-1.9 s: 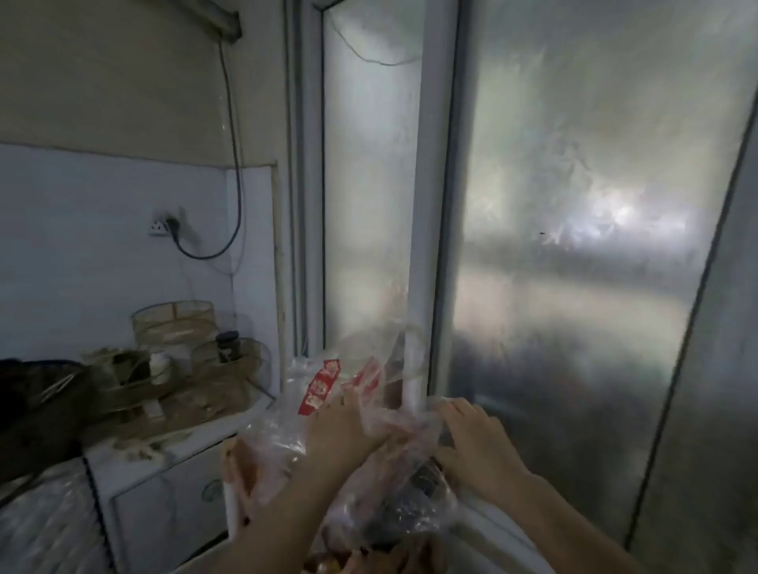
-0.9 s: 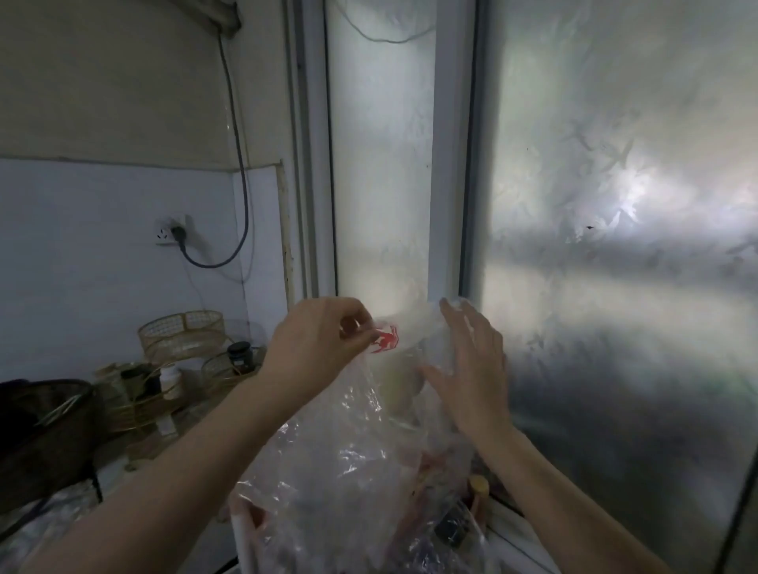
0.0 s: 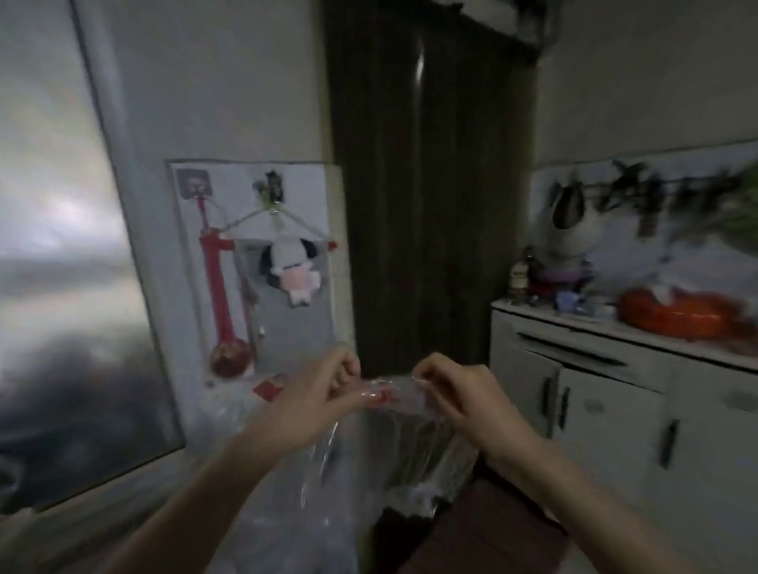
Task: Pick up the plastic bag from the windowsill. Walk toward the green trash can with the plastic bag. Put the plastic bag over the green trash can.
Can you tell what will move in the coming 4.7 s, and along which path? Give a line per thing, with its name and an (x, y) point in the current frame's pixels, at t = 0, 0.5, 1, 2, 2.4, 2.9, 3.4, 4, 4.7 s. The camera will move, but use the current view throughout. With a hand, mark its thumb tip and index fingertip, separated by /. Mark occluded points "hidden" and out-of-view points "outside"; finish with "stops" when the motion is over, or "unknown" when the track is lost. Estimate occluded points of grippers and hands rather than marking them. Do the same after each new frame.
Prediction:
clear plastic bag with red print: (326, 473) outside hidden hidden hidden hidden hidden hidden hidden
left hand: (383, 393)/(360, 383) outside unknown
right hand: (422, 387)/(413, 382) outside unknown

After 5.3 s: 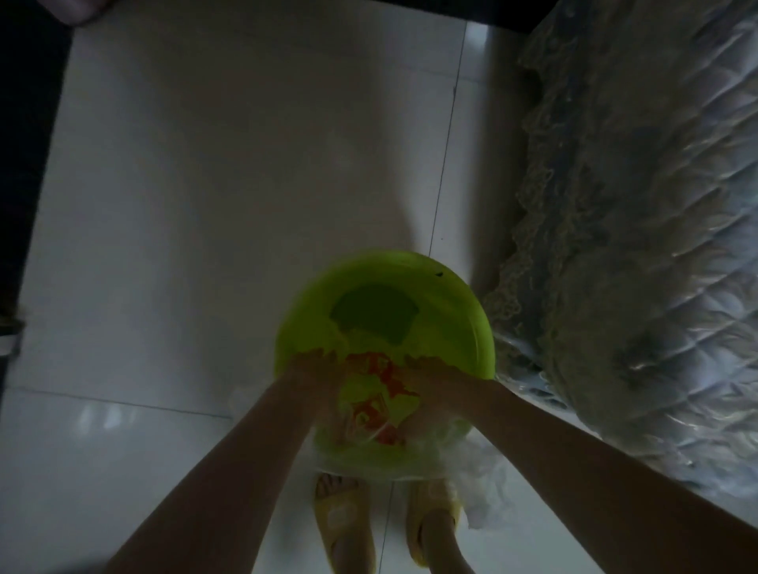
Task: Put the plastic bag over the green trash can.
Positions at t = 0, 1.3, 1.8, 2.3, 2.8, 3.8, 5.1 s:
clear plastic bag with red print: (379, 420) (395, 339) (396, 345) (389, 351) (388, 369) (388, 365) (375, 362)
left hand: (343, 430)/(357, 358) (349, 235)/(338, 247) (276, 247)/(271, 233) (317, 459)/(338, 439) (304, 531)/(319, 517) (265, 383)/(266, 386) (320, 406)/(269, 308)
right hand: (396, 425)/(388, 370) (433, 250)/(442, 260) (512, 222)/(508, 221) (469, 454)/(449, 437) (458, 534)/(450, 523) (316, 452)/(302, 370) (482, 388)/(478, 351)

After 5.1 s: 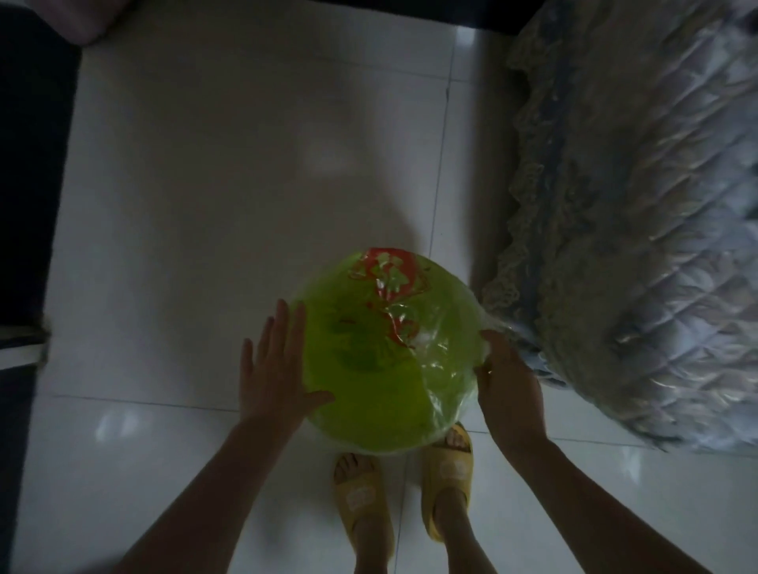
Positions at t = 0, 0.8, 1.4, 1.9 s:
left hand: (342, 390)/(292, 303) (342, 406)/(300, 301) (327, 429)/(278, 307) (361, 401)/(358, 318)
right hand: (486, 367)/(482, 334) (435, 394)/(464, 308) (449, 389)/(485, 294) (410, 399)/(390, 316)

